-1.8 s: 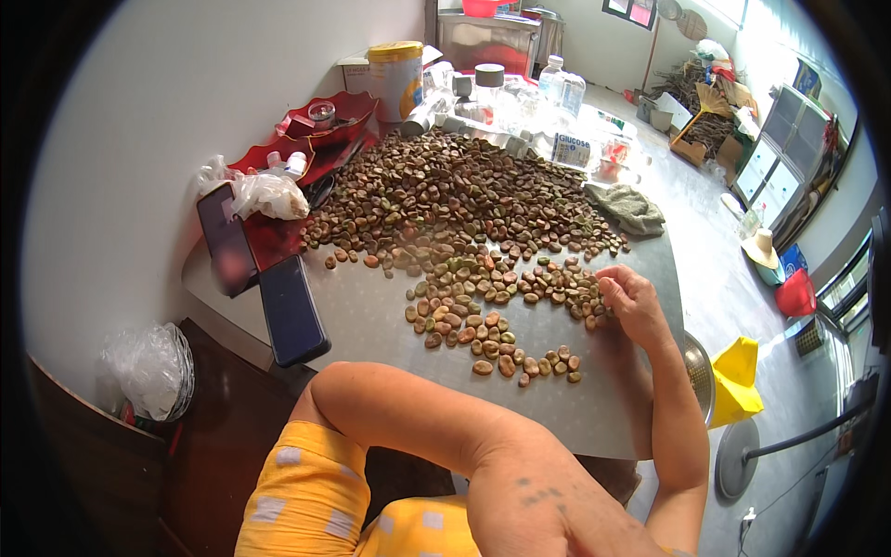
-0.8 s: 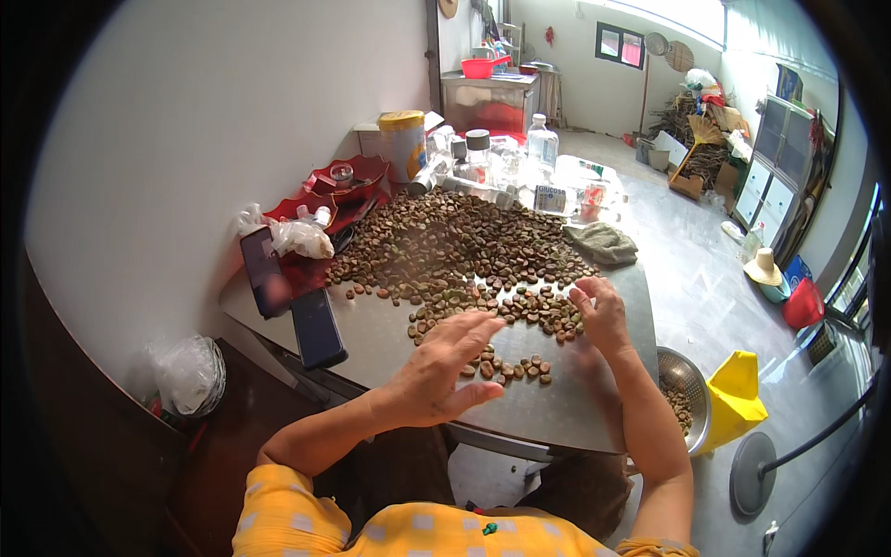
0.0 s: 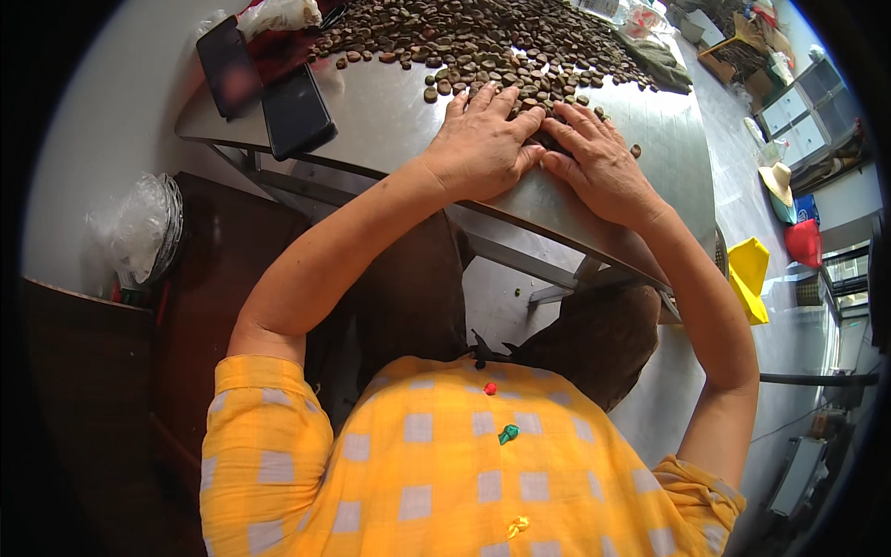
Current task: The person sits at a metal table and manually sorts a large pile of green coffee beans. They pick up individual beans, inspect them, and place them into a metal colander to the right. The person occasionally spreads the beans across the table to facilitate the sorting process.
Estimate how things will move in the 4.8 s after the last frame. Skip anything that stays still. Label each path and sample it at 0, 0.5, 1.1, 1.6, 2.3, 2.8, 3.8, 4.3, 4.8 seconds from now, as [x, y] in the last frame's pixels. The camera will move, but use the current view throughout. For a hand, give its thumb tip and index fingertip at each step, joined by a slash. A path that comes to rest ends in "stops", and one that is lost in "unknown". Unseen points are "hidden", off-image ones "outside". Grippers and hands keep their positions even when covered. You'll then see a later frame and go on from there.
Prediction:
pile of brown and green beans: [480, 39] [473, 31] [480, 31] [517, 62] [512, 42] stops
handful of beans: hidden hidden hidden hidden [557, 132] [620, 104] [603, 126] [594, 138] hidden
left hand: [538, 151]/[535, 104] [511, 112]/[494, 69] [557, 127]/[546, 82] [482, 91]/[476, 55] [519, 112]/[516, 105] [517, 80]/[528, 85] [551, 128]/[555, 122] [549, 123]/[554, 120] [539, 144]/[549, 132]
right hand: [545, 158]/[547, 117] [509, 123]/[511, 85] [588, 141]/[595, 105] [577, 120]/[582, 88] [559, 141]/[563, 130] [631, 90]/[618, 88] [586, 126]/[589, 125] [563, 140]/[564, 141] [547, 163]/[558, 157]

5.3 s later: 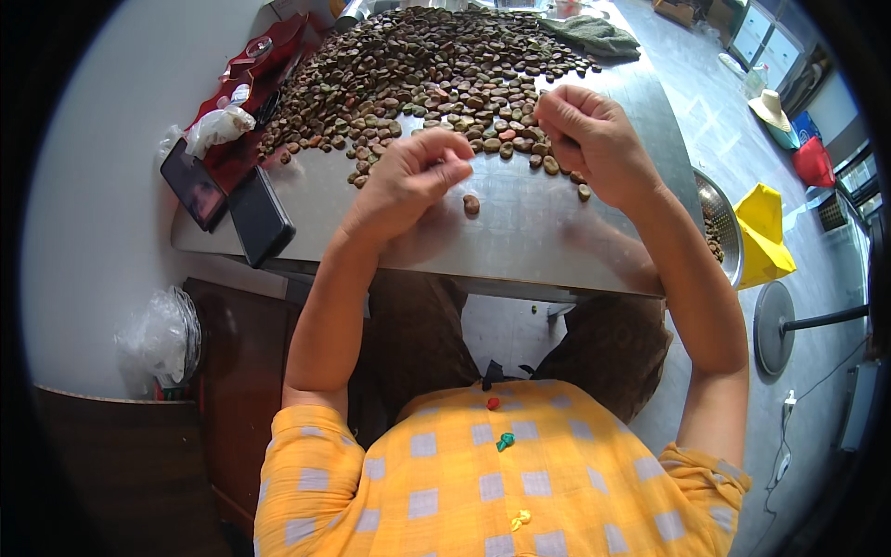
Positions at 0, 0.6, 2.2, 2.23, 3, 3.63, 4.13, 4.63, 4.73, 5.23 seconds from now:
left hand: [465, 171]/[471, 164] [482, 201]/[475, 186] [463, 135]/[458, 138] [455, 131]/[451, 133] [456, 152]/[447, 144] [448, 151]/[442, 146] [442, 145]/[436, 143] [475, 145]/[468, 143] [477, 147]/[468, 148] [491, 153]/[487, 146]
right hand: [545, 97]/[538, 119] [508, 157]/[520, 147] [504, 146]/[507, 142] [504, 141]/[508, 138] [528, 160]/[543, 154] [540, 150]/[542, 151] [572, 81]/[559, 102] [547, 162]/[547, 153] [546, 165]/[548, 154] [552, 156]/[556, 151]

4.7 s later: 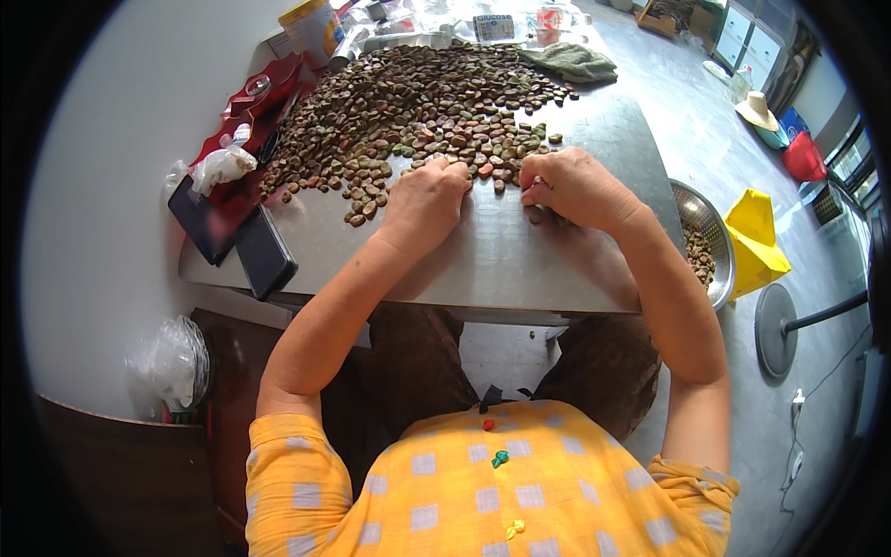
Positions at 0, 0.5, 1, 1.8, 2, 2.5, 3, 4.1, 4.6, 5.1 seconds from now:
handful of beans: hidden hidden hidden [569, 152] hidden hidden hidden [701, 140] hidden hidden
handful of beans: hidden hidden hidden [461, 177] [462, 173] [466, 164] [469, 155] hidden hidden hidden
left hand: [463, 183]/[455, 184] [476, 187]/[473, 181] [477, 182]/[474, 179] [474, 141]/[487, 160] [503, 178]/[493, 181] [499, 182]/[488, 181] [465, 124]/[486, 126] [457, 143]/[467, 143] [468, 153]/[468, 150] [490, 175]/[488, 165]
right hand: [528, 196]/[530, 185] [534, 187]/[538, 182] [533, 172]/[541, 172] [550, 116]/[555, 141] [547, 158]/[558, 163] [544, 177]/[557, 170] [532, 132]/[517, 146] [698, 114]/[695, 120] [714, 190]/[709, 188] [501, 207]/[513, 154]

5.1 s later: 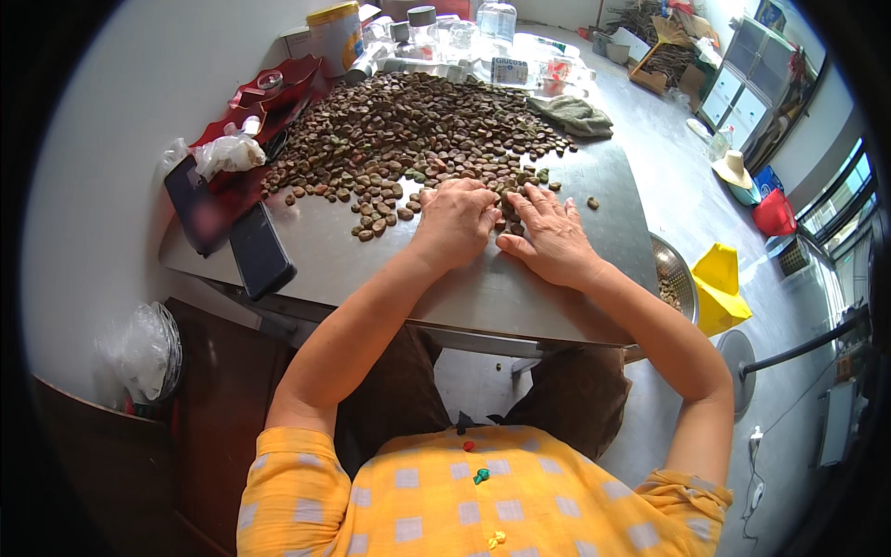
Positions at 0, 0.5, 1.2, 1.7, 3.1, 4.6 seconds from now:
left hand: [494, 211]/[492, 202] [460, 180]/[441, 160] [475, 211]/[466, 192] [387, 180]/[382, 167] [306, 149]/[280, 160] [450, 170]/[425, 144]
right hand: [498, 242]/[513, 194] [464, 208]/[474, 173] [545, 207]/[557, 177] [471, 184]/[490, 156] [521, 184]/[536, 169] [486, 226]/[491, 185]

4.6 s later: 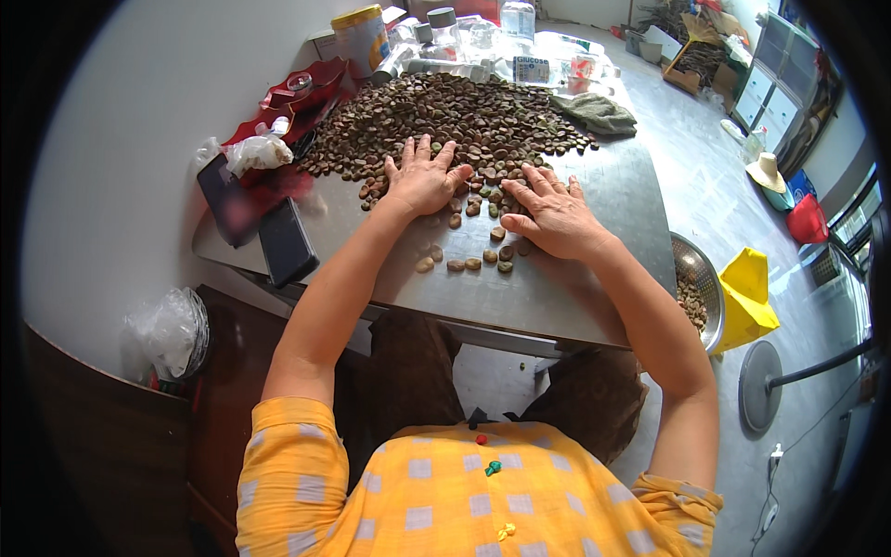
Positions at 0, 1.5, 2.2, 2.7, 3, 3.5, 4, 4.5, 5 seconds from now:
small bunch of beans: hidden hidden [483, 209] [481, 200] [480, 195] [478, 186] [475, 184] stops
left hand: [470, 168]/[447, 143] [486, 206]/[493, 194] [475, 218]/[478, 205] [494, 191]/[506, 185] [506, 207]/[513, 199] [497, 174]/[496, 171] [497, 201]/[495, 195] [498, 197]/[491, 197] [488, 155]/[495, 161]
right hand: [502, 223]/[510, 183] [540, 214]/[534, 204] [547, 190]/[550, 192] [531, 204]/[535, 205] [528, 215]/[534, 205] [537, 172]/[538, 179] [525, 212]/[526, 200] [523, 194]/[532, 195] [532, 173]/[532, 193]

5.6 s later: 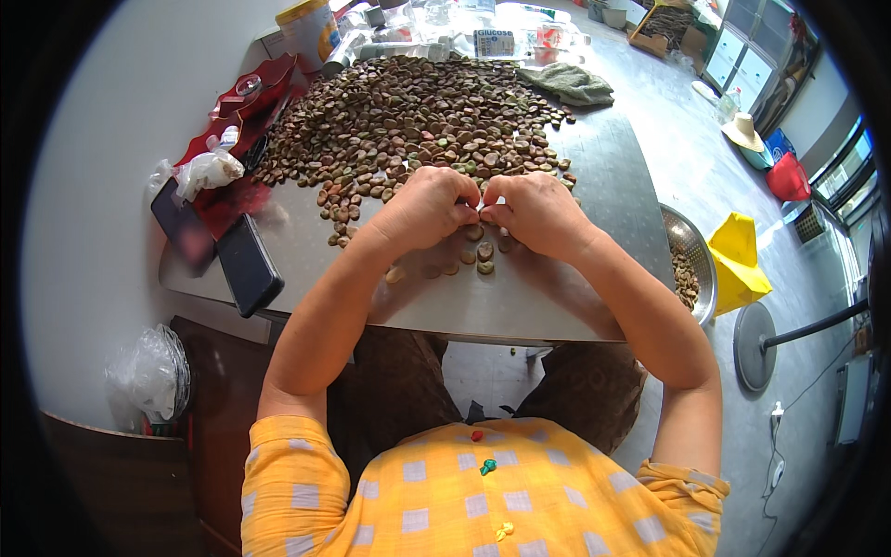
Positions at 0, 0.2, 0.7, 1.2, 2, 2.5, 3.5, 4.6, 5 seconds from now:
small bunch of beans: [436, 177] [436, 177] [436, 179] [436, 171] [438, 160] [439, 158] [441, 152] [451, 164] [454, 168]
small bunch of beans: hidden hidden [528, 170] [535, 165] [547, 157] [534, 159] [512, 164] [517, 174] [519, 177]
left hand: [471, 217]/[476, 206] [474, 216]/[473, 203] [461, 155]/[457, 158] [458, 206]/[463, 197] [445, 148]/[455, 140] [459, 225]/[466, 215] [446, 145]/[452, 145] [450, 190]/[440, 189] [446, 142]/[463, 149]
right hand: [489, 212]/[497, 208] [489, 207]/[496, 202] [514, 153]/[518, 160] [500, 218]/[504, 210] [534, 144]/[533, 152] [518, 231]/[517, 218] [516, 156]/[508, 163] [485, 180]/[499, 180] [514, 138]/[496, 164]

